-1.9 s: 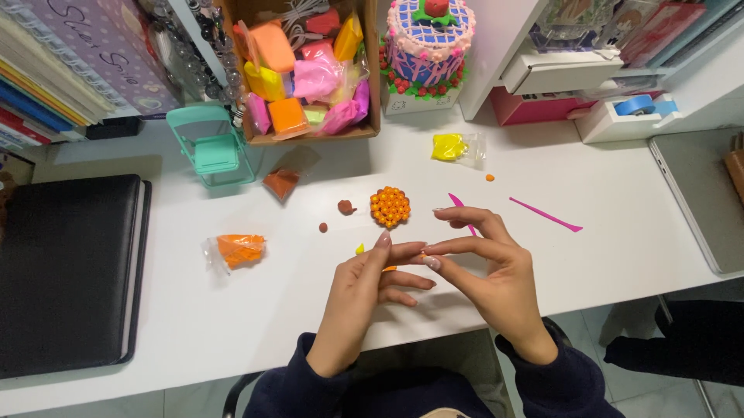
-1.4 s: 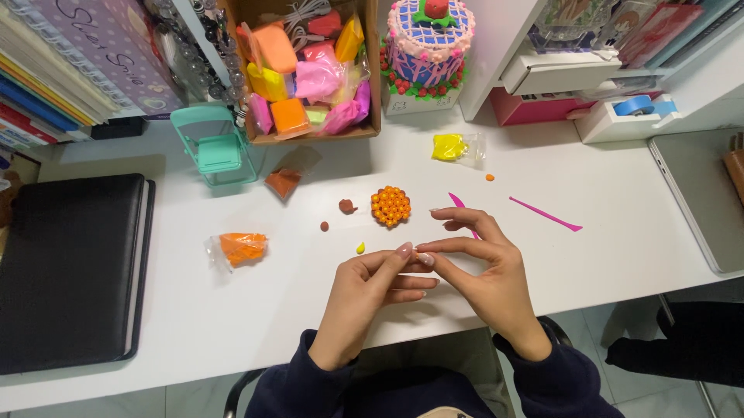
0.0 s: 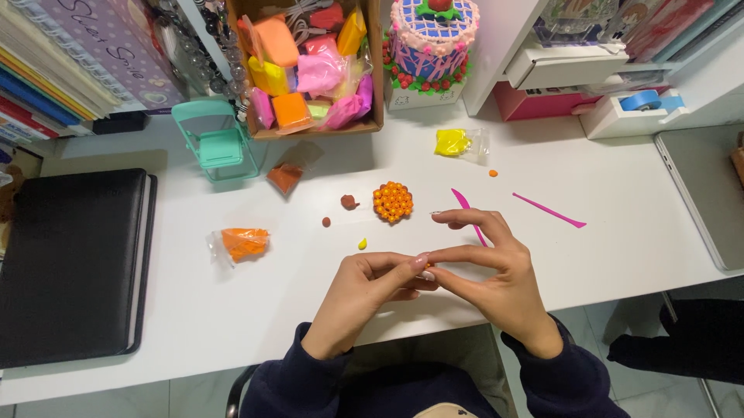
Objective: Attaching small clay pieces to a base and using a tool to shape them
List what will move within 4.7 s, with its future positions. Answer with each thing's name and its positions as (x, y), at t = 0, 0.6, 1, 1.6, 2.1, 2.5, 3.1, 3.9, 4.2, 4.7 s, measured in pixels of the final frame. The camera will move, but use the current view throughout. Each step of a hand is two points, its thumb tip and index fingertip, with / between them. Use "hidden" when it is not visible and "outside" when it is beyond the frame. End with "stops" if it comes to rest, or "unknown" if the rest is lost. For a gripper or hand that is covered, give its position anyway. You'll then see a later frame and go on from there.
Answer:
tiny orange clay ball: hidden (428, 262) (431, 268) (431, 268) (432, 268) (432, 268) (414, 256) (405, 260) (413, 277) (416, 271)
left hand: (422, 259)/(435, 270) (422, 257)/(431, 262) (424, 265)/(432, 273) (425, 264)/(436, 270) (427, 267)/(437, 275) (423, 262)/(435, 272) (407, 248)/(425, 264) (399, 256)/(423, 257) (410, 277)/(432, 272) (412, 265)/(432, 271)
right hand: (427, 268)/(424, 257) (425, 266)/(428, 248) (430, 272)/(428, 258) (430, 269)/(428, 258) (431, 269)/(431, 263) (431, 271)/(431, 258) (462, 274)/(469, 254) (466, 266)/(469, 251) (465, 266)/(468, 252) (463, 259)/(465, 245)

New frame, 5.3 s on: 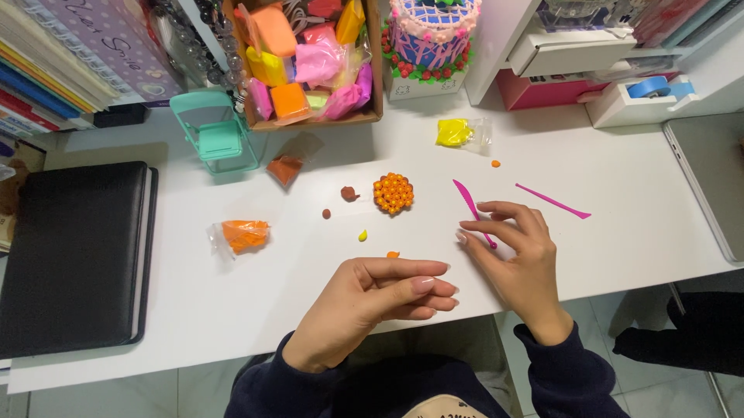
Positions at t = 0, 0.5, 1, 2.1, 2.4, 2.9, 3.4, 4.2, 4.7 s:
tiny orange clay ball: hidden hidden (412, 253) (404, 245) (402, 243) (400, 241) (401, 243) (402, 244) (410, 254)
pink plastic sculpting knife: (474, 211) (476, 211) (477, 197) (482, 232) (464, 235) (462, 240) (456, 244) (457, 245) (465, 237)
left hand: (431, 282)/(449, 271) (407, 249)/(420, 247) (421, 270)/(421, 241) (409, 254)/(412, 234) (408, 252)/(410, 233) (412, 252)/(408, 230) (408, 251)/(409, 233) (409, 252)/(410, 233) (423, 267)/(420, 243)
right hand: (463, 235)/(464, 225) (463, 215)/(465, 203) (484, 206)/(477, 194) (460, 230)/(443, 223) (454, 234)/(434, 221) (447, 239)/(422, 240) (437, 242)/(414, 241) (437, 242)/(415, 242) (455, 233)/(429, 247)

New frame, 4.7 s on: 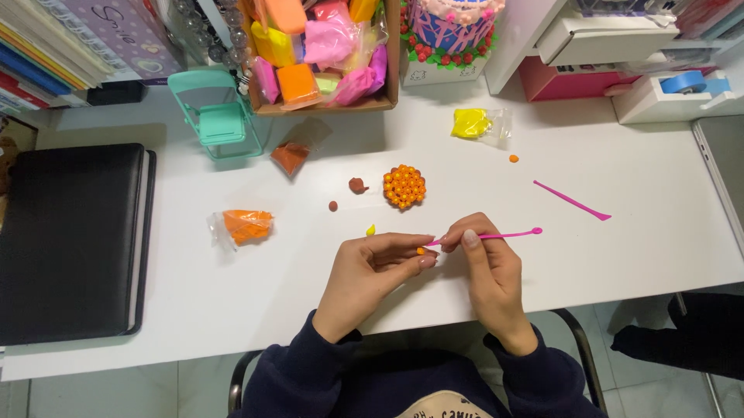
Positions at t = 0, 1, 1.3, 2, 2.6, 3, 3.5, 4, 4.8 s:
pink plastic sculpting knife: (484, 237) (483, 237) (483, 237) (487, 241) (474, 250) (483, 242) (480, 241) (479, 240) (475, 252)
left hand: (435, 265)/(432, 239) (431, 265)/(425, 245) (431, 265)/(426, 244) (433, 270)/(425, 235) (428, 255)/(424, 238) (431, 257)/(428, 237) (431, 257)/(430, 234) (431, 259)/(430, 235) (425, 251)/(420, 232)
right hand: (471, 231)/(442, 244) (468, 233)/(444, 251) (467, 234)/(443, 250) (466, 235)/(443, 246) (446, 243)/(424, 246) (464, 234)/(438, 244) (459, 234)/(433, 244) (460, 233)/(433, 245) (449, 242)/(428, 245)

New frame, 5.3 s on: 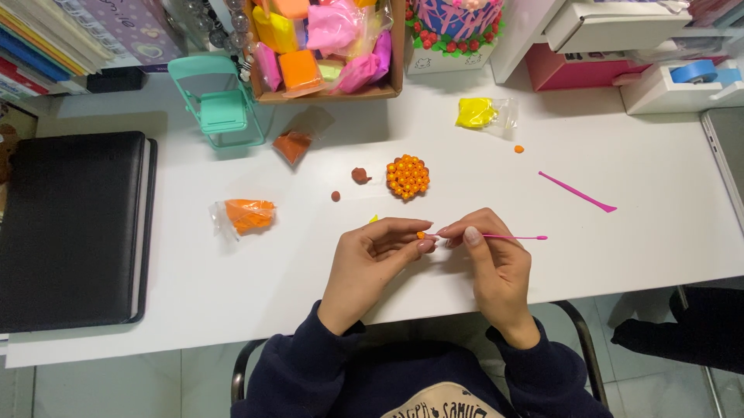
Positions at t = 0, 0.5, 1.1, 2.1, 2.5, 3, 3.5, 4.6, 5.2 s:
tiny orange clay ball: (421, 235) (421, 236) (422, 236) (419, 234) (422, 235) (422, 235) (426, 233) (403, 151) (397, 159)
pink plastic sculpting knife: (487, 236) (485, 235) (485, 234) (485, 239) (487, 235) (485, 233) (491, 233) (450, 124) (441, 132)
left hand: (432, 247)/(428, 225) (433, 247)/(432, 225) (435, 248)/(432, 225) (431, 242)/(426, 224) (433, 246)/(429, 224) (433, 247)/(430, 224) (433, 249)/(427, 216) (429, 206)/(381, 164) (431, 211)/(383, 163)
right hand: (469, 226)/(442, 236) (466, 226)/(439, 236) (464, 225)/(439, 236) (464, 230)/(439, 235) (467, 225)/(442, 235) (465, 224)/(440, 236) (472, 223)/(442, 232) (433, 125)/(411, 144) (424, 134)/(405, 151)

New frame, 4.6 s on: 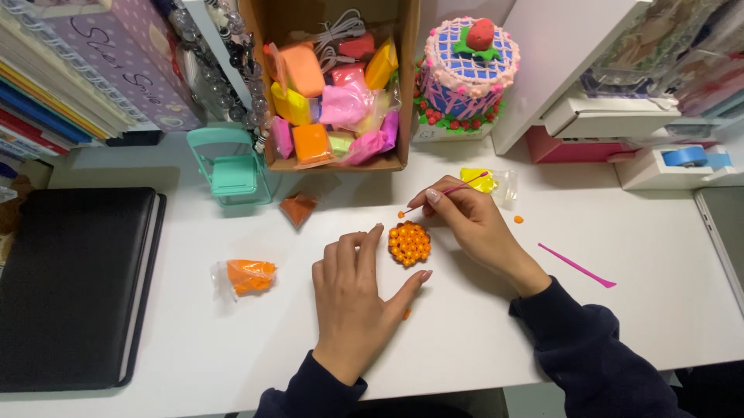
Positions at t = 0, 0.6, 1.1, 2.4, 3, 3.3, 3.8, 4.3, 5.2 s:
tiny orange clay ball: (401, 215) (395, 222) (425, 225) (425, 223) (424, 223) (424, 223) hidden hidden (423, 226)
pink plastic sculpting knife: (448, 192) (438, 195) (474, 203) (479, 229) (477, 228) (478, 229) (480, 230) (502, 219) (528, 236)
left hand: (426, 272)/(379, 227) (427, 276)/(381, 225) (432, 281)/(393, 227) (438, 287)/(396, 226) (438, 286)/(397, 228) (443, 282)/(403, 223) (450, 278)/(424, 221) (450, 278)/(421, 215) (382, 258)/(353, 224)
right hand: (431, 192)/(409, 207) (422, 200)/(403, 214) (458, 205)/(438, 218) (456, 231)/(439, 221) (455, 231)/(439, 220) (454, 231)/(438, 220) (455, 231)/(439, 220) (485, 215)/(460, 205) (512, 233)/(486, 217)

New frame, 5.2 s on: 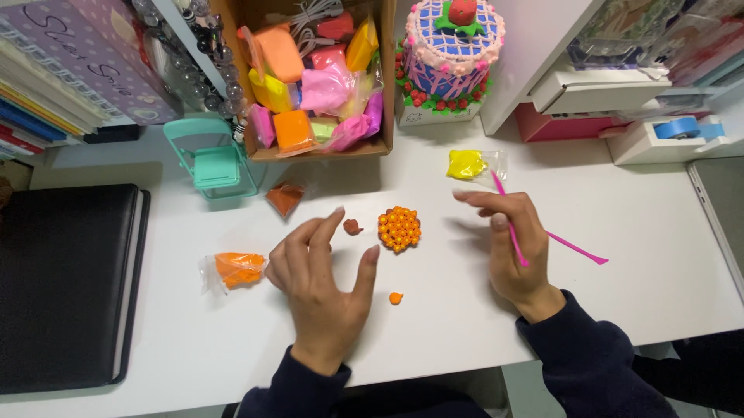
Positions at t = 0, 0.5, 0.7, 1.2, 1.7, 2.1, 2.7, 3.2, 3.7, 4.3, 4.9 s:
pink plastic sculpting knife: (509, 218) (499, 286) (488, 280) (473, 298) stops
small yellow clay piece: hidden (363, 278) (369, 282) (407, 292) (402, 299) hidden hidden hidden (370, 274) (367, 271) hidden
left hand: (370, 248)/(340, 215) (357, 290)/(360, 274) (366, 296)/(366, 282) (397, 291)/(406, 291) (396, 287)/(409, 293) (409, 318)/(411, 310) (377, 282)/(380, 276) (374, 277)/(380, 271) (375, 277)/(381, 268) (365, 276)/(368, 259) (371, 278)/(375, 268)
right hand: (498, 218)/(473, 203) (485, 273)/(476, 254) (468, 285)/(470, 246) (417, 301)/(412, 287) (410, 301)/(406, 289) (411, 314)/(409, 311) (449, 287)/(437, 270) (446, 304)/(433, 279) (449, 314)/(433, 284) (410, 306)/(412, 285) (391, 307)/(394, 306)

